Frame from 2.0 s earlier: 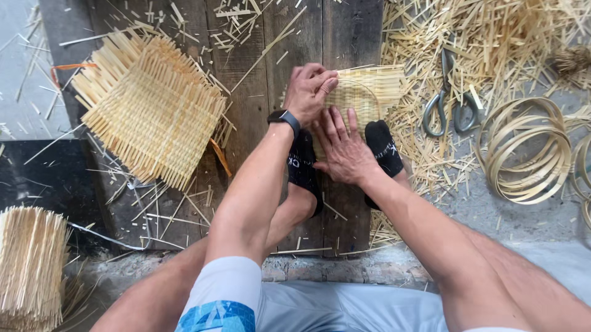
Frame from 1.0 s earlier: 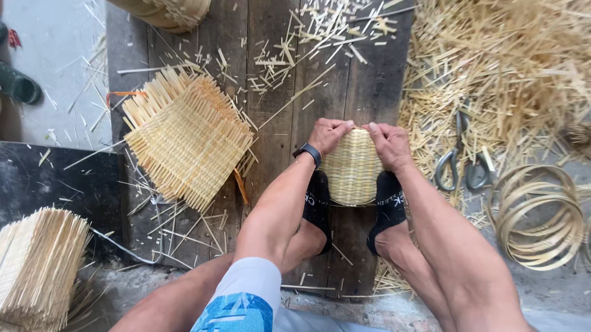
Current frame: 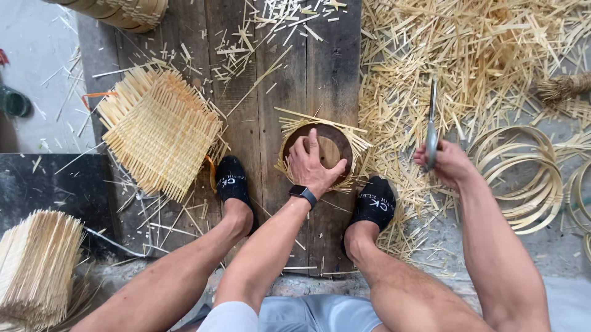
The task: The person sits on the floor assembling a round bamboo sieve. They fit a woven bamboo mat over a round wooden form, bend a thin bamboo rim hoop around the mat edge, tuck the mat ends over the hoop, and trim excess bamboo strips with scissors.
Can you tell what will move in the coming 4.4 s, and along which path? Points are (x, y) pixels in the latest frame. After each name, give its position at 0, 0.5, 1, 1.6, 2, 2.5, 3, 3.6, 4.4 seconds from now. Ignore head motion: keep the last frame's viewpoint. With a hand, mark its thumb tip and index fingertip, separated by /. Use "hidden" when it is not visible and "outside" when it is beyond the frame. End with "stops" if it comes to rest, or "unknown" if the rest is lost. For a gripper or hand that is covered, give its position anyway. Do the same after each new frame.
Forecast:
large metal scissors: (431, 129) (372, 182) (377, 150) (378, 140) (372, 142) (369, 135) (368, 131) (367, 137) (372, 138)
left hand: (345, 162)/(313, 125) (336, 175)/(334, 128) (344, 174)/(334, 135) (328, 182)/(341, 143) (340, 170)/(319, 130) (323, 179)/(335, 139) (334, 170)/(316, 125) (316, 180)/(332, 141) (327, 178)/(328, 134)
right hand: (417, 155)/(417, 146) (354, 184)/(363, 194) (385, 166)/(407, 159) (386, 153)/(407, 144) (384, 157)/(406, 146) (392, 142)/(401, 137) (381, 144)/(399, 135) (384, 145)/(399, 143) (388, 142)/(398, 140)

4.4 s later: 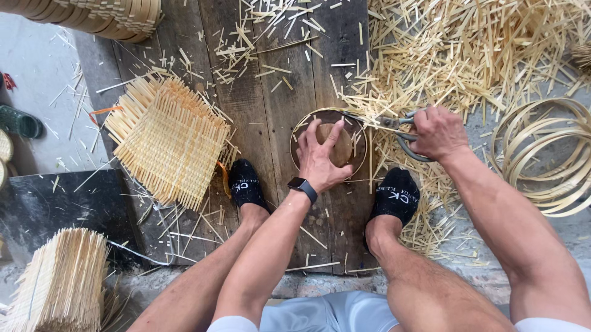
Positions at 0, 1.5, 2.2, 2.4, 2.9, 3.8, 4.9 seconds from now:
woven bamboo mat with rim hoop: (329, 145) (344, 153) (335, 152) (336, 150) (357, 133) outside outside
round wooden form: (331, 145) (345, 157) (332, 150) (334, 149) (364, 147) (369, 144) hidden
large metal scissors: (390, 124) (453, 101) stops
woven bamboo mat: (173, 143) (173, 143) (173, 143) (173, 143) (173, 143) (173, 143) (326, 135)
left hand: (344, 171)/(342, 124) (339, 113)/(333, 108) (303, 164)/(311, 165) (320, 172)/(322, 173) (340, 155)/(335, 137) (336, 132)/(341, 143) (344, 183)/(351, 161)
right hand: (408, 126)/(418, 122) (378, 146)/(381, 147) (366, 164)/(365, 164) (359, 168)/(359, 169) (349, 156)/(365, 134) (395, 144)/(370, 138) (362, 136)/(365, 125)

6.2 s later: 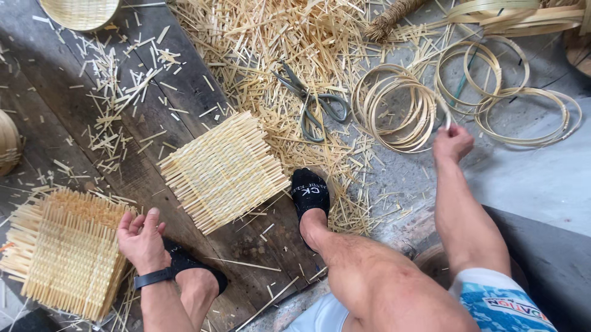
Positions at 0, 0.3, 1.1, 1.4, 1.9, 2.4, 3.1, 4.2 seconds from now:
woven bamboo mat: (223, 172) (223, 172) (223, 172) (223, 172) (223, 172) (223, 172) (223, 172) (216, 158)
thin bamboo rim hoop: (443, 109) (369, 121) (295, 234) (240, 187) (239, 187) (228, 155) (230, 157) (231, 159)
left hand: (155, 212)/(131, 212) (219, 158)/(216, 148) (188, 169)/(226, 202) (153, 174)/(193, 164) (181, 164)/(185, 181) (196, 170)/(189, 165) (196, 170)/(190, 170) (196, 173)/(194, 179)
right hand: (439, 118)/(446, 117) (395, 76)/(392, 67) (236, 209)/(228, 198) (220, 155)/(222, 136) (242, 129)/(266, 145) (253, 134)/(253, 127) (259, 138)/(262, 134) (260, 141)/(265, 135)

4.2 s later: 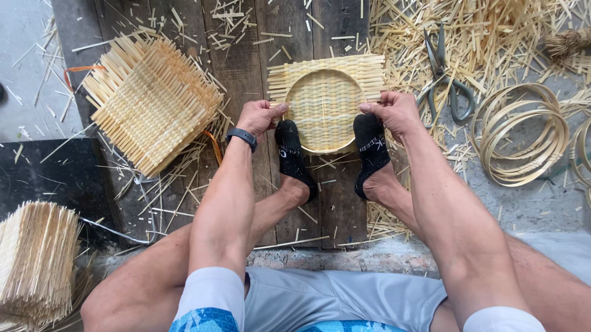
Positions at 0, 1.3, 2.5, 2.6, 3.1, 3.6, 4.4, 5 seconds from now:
round wooden form: hidden hidden (322, 107) (323, 107) (336, 111) (334, 112) (333, 115) (337, 117)
large metal scissors: (443, 78) (443, 78) (443, 78) (438, 80) (473, 85) (408, 128) (390, 101) (378, 98)
woven bamboo mat: (325, 104) (343, 97) (324, 111) (326, 108) (334, 113) (332, 112) (330, 115) (335, 116)
thin bamboo rim hoop: (324, 111) (338, 110) (324, 111) (326, 108) (334, 113) stops
left hand: (286, 105)/(280, 110) (326, 72)/(329, 70) (312, 148)/(316, 138) (320, 138)/(310, 119) (350, 131)/(342, 81) (356, 131)/(322, 89) (345, 140)/(342, 96) (351, 136)/(330, 88)
right hand: (364, 108)/(371, 105) (318, 147)/(310, 113) (432, 114)/(447, 103) (422, 113)/(449, 97) (432, 125)/(436, 126) (388, 141)/(407, 150) (406, 109)/(417, 108) (399, 111)/(414, 105)

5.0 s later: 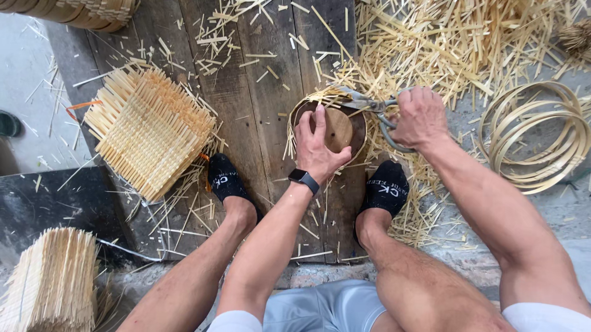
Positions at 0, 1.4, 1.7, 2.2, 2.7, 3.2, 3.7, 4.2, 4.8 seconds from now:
round wooden form: (331, 131) (322, 133) (322, 132) (322, 134) (319, 130) (319, 131) (321, 135) (321, 142) (321, 145)
large metal scissors: (374, 106) (372, 101) (373, 106) (371, 105) (369, 104) (381, 99) (372, 103) (436, 144) outside
woven bamboo mat: (328, 129) (319, 130) (320, 130) (320, 132) (318, 130) (317, 131) (319, 135) (323, 141) (323, 143)
thin bamboo rim hoop: (328, 129) (319, 130) (320, 130) (320, 132) (318, 130) (317, 131) (319, 135) (323, 141) (323, 143)
pile of bamboo offcuts: (457, 37) (457, 37) (457, 37) (457, 37) (457, 37) (457, 37) (457, 37) (457, 37) outside
left hand: (347, 148)/(320, 102) (343, 151)/(322, 106) (335, 158)/(329, 110) (320, 163)/(341, 121) (330, 155)/(327, 106) (327, 159)/(334, 116) (335, 158)/(325, 108) (316, 135)/(287, 115) (306, 111)/(303, 110)
right hand: (400, 115)/(415, 109) (385, 116)/(409, 102) (395, 112)/(409, 106) (385, 121)/(408, 104) (393, 109)/(409, 107) (399, 106)/(417, 104) (384, 120)/(406, 99) (427, 162)/(443, 161) (474, 3)/(482, 17)

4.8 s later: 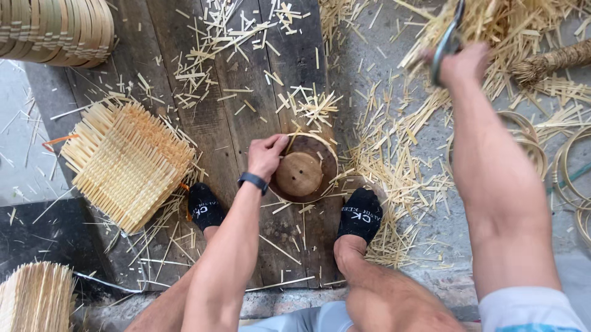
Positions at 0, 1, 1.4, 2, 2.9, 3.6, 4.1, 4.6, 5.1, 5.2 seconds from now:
round wooden form: (301, 170) (316, 160) (313, 156) (332, 163) (340, 166) (303, 151) (305, 148) hidden hidden hidden
large metal scissors: (450, 37) (395, 92) stops
woven bamboo mat: (303, 168) (316, 160) (313, 157) (325, 148) hidden hidden hidden hidden hidden hidden
thin bamboo rim hoop: (303, 168) (316, 160) (313, 157) (326, 150) hidden hidden hidden hidden hidden hidden
woven bamboo mat: (134, 167) (134, 167) (134, 167) (134, 167) (134, 167) (124, 152) (139, 128) (292, 156) (300, 159) (298, 160)
pile of bamboo offcuts: (494, 28) outside stops
left hand: (285, 138)/(282, 136) (284, 165)/(282, 161) (295, 176)/(299, 178) (320, 175)/(309, 146) (319, 148)/(315, 145) (158, 174)/(154, 166) (186, 165)/(162, 149) (282, 195)/(296, 181) (267, 165)/(260, 153) (263, 165)/(255, 154)
right hand: (433, 42)/(441, 53) (346, 170)/(347, 172) (338, 178)/(338, 174) (318, 170)/(340, 141) (363, 165)/(344, 159) (331, 162)/(328, 161) (334, 162)/(332, 171) (352, 142)/(343, 144) (339, 144)/(342, 147) (335, 144)/(343, 153)

